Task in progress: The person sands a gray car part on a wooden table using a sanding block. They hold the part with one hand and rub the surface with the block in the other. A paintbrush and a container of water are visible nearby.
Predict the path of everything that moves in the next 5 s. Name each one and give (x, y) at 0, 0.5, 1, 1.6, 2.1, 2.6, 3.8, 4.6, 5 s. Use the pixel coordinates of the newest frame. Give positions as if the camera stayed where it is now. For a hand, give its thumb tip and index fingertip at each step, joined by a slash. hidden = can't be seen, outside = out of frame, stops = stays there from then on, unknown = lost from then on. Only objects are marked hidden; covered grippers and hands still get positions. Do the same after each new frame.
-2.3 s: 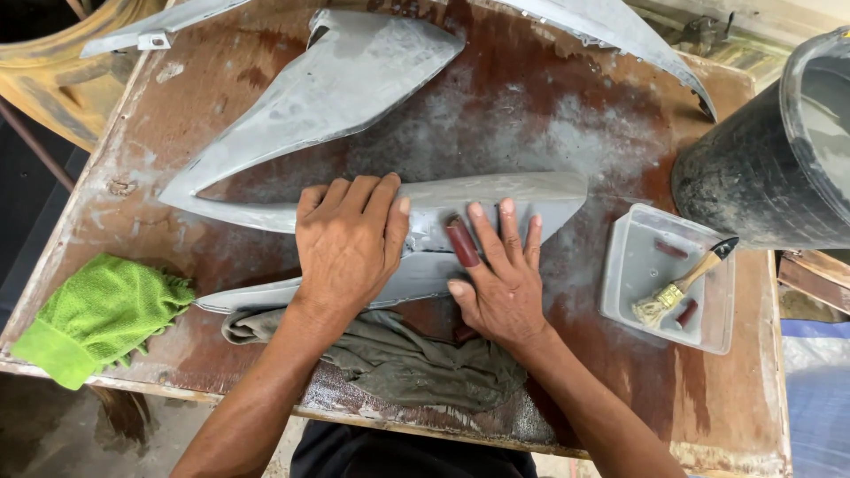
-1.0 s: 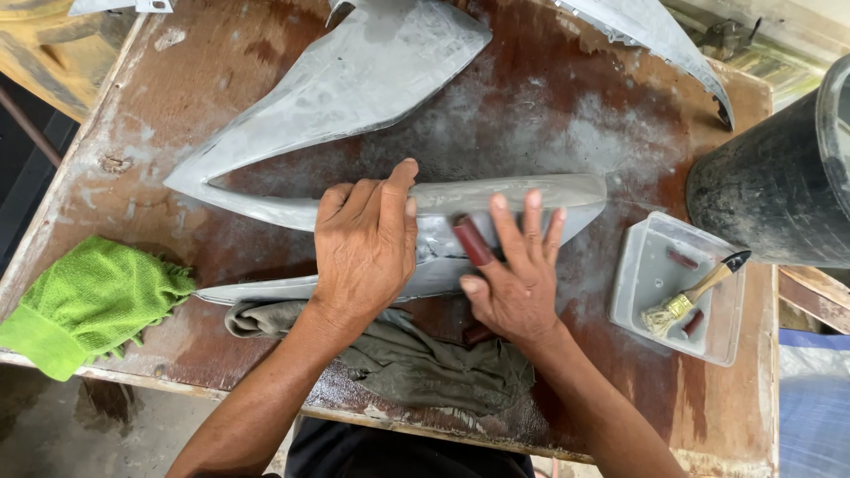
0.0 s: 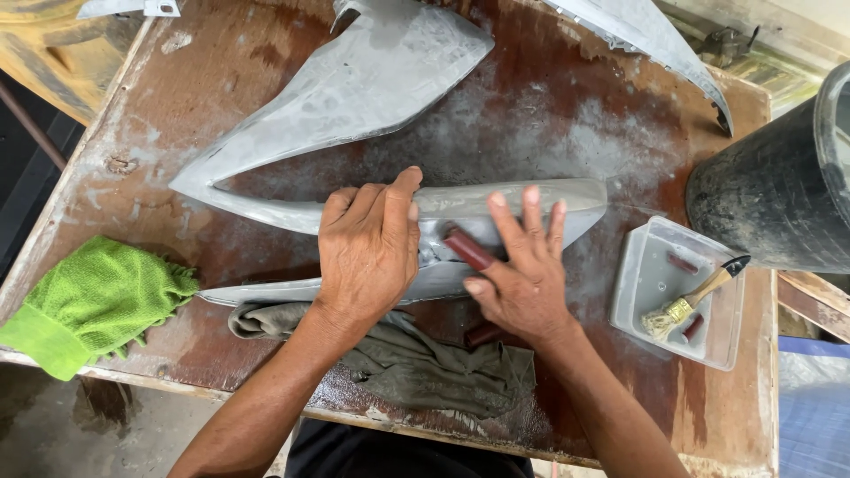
gray forked plastic fairing panel: (430, 226) (431, 223) (434, 221) (434, 221) (433, 221) (431, 219) (432, 219) (453, 222) (464, 225)
maroon sandpaper roll: (469, 248) (503, 240) (513, 242) (496, 256) (511, 249) (510, 240) (468, 242) (484, 245) (493, 247)
left hand: (409, 200)/(418, 169) (409, 200)/(418, 169) (413, 198)/(420, 170) (413, 198)/(420, 171) (415, 199)/(420, 169) (415, 197)/(421, 166) (413, 197)/(425, 165) (432, 204)/(437, 166) (436, 207)/(442, 168)
right hand: (470, 278)/(461, 236) (504, 273)/(489, 226) (508, 279)/(495, 229) (494, 290)/(478, 244) (509, 283)/(493, 234) (505, 281)/(493, 228) (469, 282)/(461, 237) (484, 278)/(469, 232) (492, 280)/(478, 230)

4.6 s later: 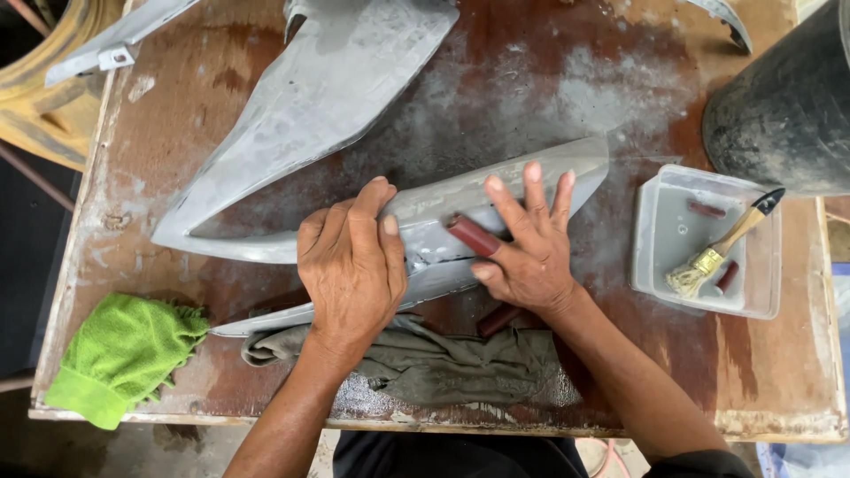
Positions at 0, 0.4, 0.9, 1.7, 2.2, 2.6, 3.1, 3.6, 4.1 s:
gray forked plastic fairing panel: (416, 228) (430, 228) (437, 224) stops
maroon sandpaper roll: (473, 235) (484, 235) (496, 232) (497, 230) (494, 232) (492, 226) (455, 232) (469, 242) (506, 230)
right hand: (477, 270)/(457, 224) (488, 269)/(467, 219) (495, 265)/(476, 219) (501, 262)/(483, 219) (496, 268)/(476, 221) (493, 265)/(476, 212) (461, 284)/(441, 226) (479, 284)/(456, 230) (509, 264)/(490, 217)

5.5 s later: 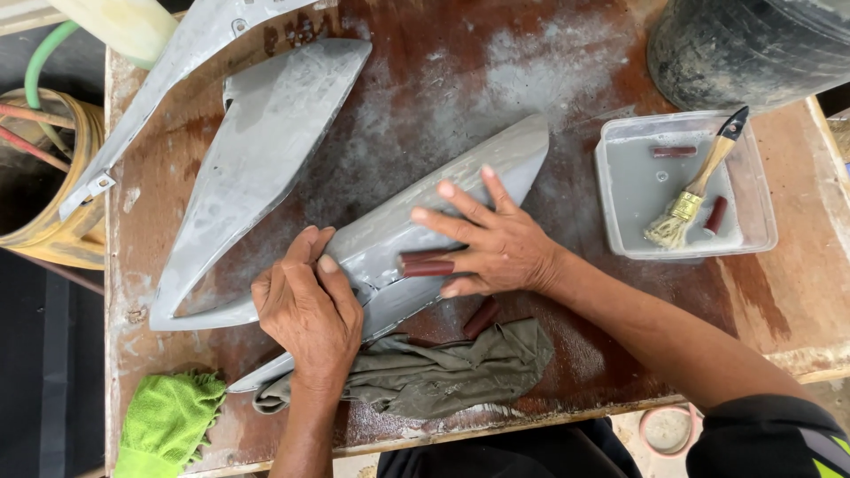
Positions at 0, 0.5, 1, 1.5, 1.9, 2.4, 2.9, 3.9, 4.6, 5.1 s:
gray forked plastic fairing panel: (368, 255) (368, 253) (362, 256) (360, 257) (371, 257) (379, 253) (383, 251) (386, 262) (386, 262) (379, 250)
maroon sandpaper roll: (426, 264) (427, 251) (423, 237) (403, 271) (463, 203) (462, 205) (466, 201) (655, 162) (519, 225) (467, 241)
left hand: (321, 256)/(315, 229) (323, 257)/(318, 228) (320, 256)/(314, 226) (320, 258)/(315, 228) (389, 264)/(326, 226) (409, 251)/(354, 221) (417, 252)/(368, 207) (678, 240)/(636, 213) (433, 241)/(421, 203) (391, 233)/(375, 205)
right hand: (444, 296)/(409, 262) (448, 287)/(406, 245) (441, 281)/(407, 230) (426, 310)/(390, 266) (457, 235)/(445, 193) (454, 239)/(444, 197) (459, 236)/(448, 191) (650, 205)/(658, 194) (520, 270)/(503, 224) (475, 286)/(450, 229)

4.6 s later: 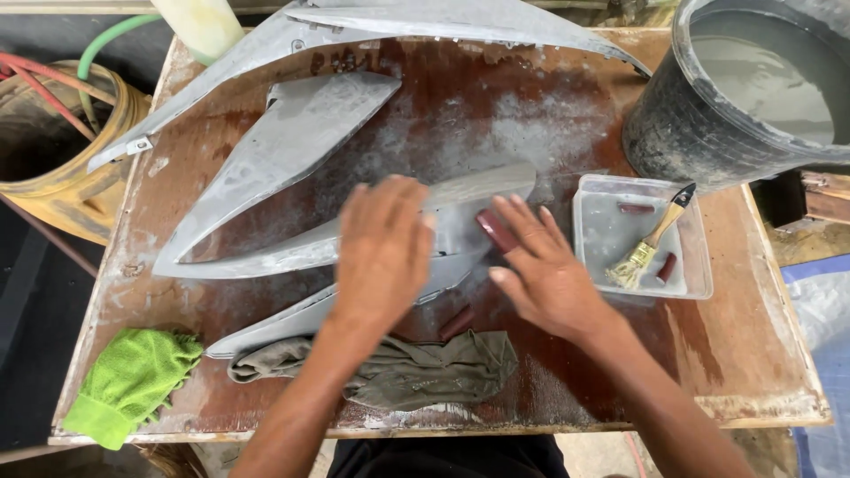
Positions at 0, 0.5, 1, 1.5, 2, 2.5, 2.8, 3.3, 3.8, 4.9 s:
gray forked plastic fairing panel: (388, 228) (377, 226) (372, 228) (371, 230) (368, 224) (370, 225) (376, 222) (382, 224) (395, 229) (397, 228)
maroon sandpaper roll: (497, 230) (449, 243) (453, 231) (452, 225) (412, 232) (424, 227) (415, 229) (408, 232) (480, 215) (506, 223)
left hand: (427, 220)/(423, 189) (393, 210)/(382, 189) (390, 211)/(379, 189) (389, 212)/(378, 190) (377, 229)/(367, 164) (376, 233)/(368, 164) (359, 218)/(365, 156) (359, 218)/(364, 156) (403, 222)/(401, 178) (421, 229)/(399, 188)
right hand: (491, 268)/(484, 227) (450, 283)/(437, 232) (456, 261)/(438, 219) (451, 257)/(438, 209) (408, 272)/(401, 221) (416, 260)/(416, 210) (404, 264)/(407, 213) (396, 267)/(401, 214) (446, 248)/(477, 200) (462, 245)/(509, 212)

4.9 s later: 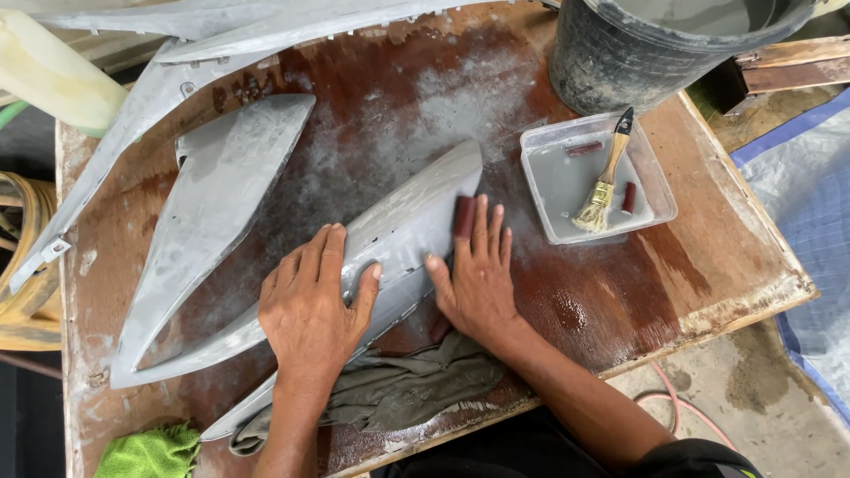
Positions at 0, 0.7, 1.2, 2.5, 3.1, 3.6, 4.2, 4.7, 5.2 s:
gray forked plastic fairing panel: (352, 270) (350, 271) (350, 270) (346, 265) (347, 262) (317, 283) (309, 284) (303, 287) (292, 291)
maroon sandpaper roll: (464, 218) (456, 233) (468, 205) (425, 229) (416, 233) (399, 249) (402, 248) (379, 249) (345, 276)
left hand: (375, 264)/(339, 230) (374, 262)/(338, 230) (371, 261)/(336, 231) (347, 255)/(330, 225) (343, 254)/(328, 222) (268, 306)/(251, 274) (98, 391)/(84, 380) (114, 383)/(92, 372) (103, 397)/(94, 373)
right hand: (427, 256)/(463, 204) (416, 276)/(456, 224) (435, 240)/(468, 194) (402, 275)/(419, 213) (397, 280)/(409, 218) (383, 299)/(389, 235) (387, 293)/(394, 231) (373, 294)/(366, 236) (347, 317)/(335, 260)

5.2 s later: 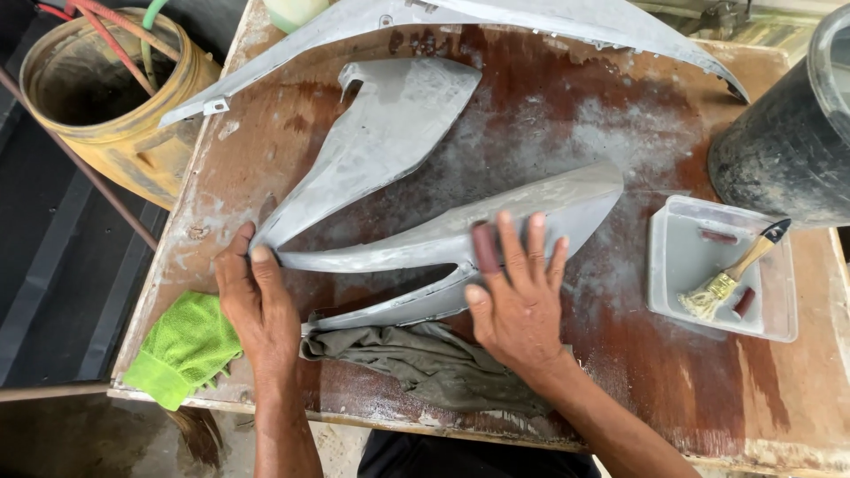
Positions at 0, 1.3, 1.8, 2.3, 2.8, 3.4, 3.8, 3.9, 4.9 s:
gray forked plastic fairing panel: (448, 239) (439, 244) (437, 244) (440, 243) (448, 246) (458, 242) (468, 243) (472, 244) (480, 251)
maroon sandpaper roll: (486, 248) (483, 222) (341, 255) (321, 255) (508, 218) (532, 216) (552, 218) (546, 220) (598, 212)
left hand: (260, 250)/(252, 227) (260, 258)/(259, 233) (265, 261)/(256, 234) (272, 260)/(259, 235) (275, 260)/(265, 234) (317, 276)/(308, 255) (427, 260)/(405, 230) (437, 264)/(415, 242) (443, 275)/(416, 252)
right hand: (474, 285)/(480, 230) (465, 251)/(475, 222) (341, 276)/(339, 258) (327, 275)/(309, 247) (496, 234)/(496, 229) (523, 237)/(522, 228) (541, 237)/(540, 226) (537, 234)/(532, 237) (589, 232)/(584, 227)

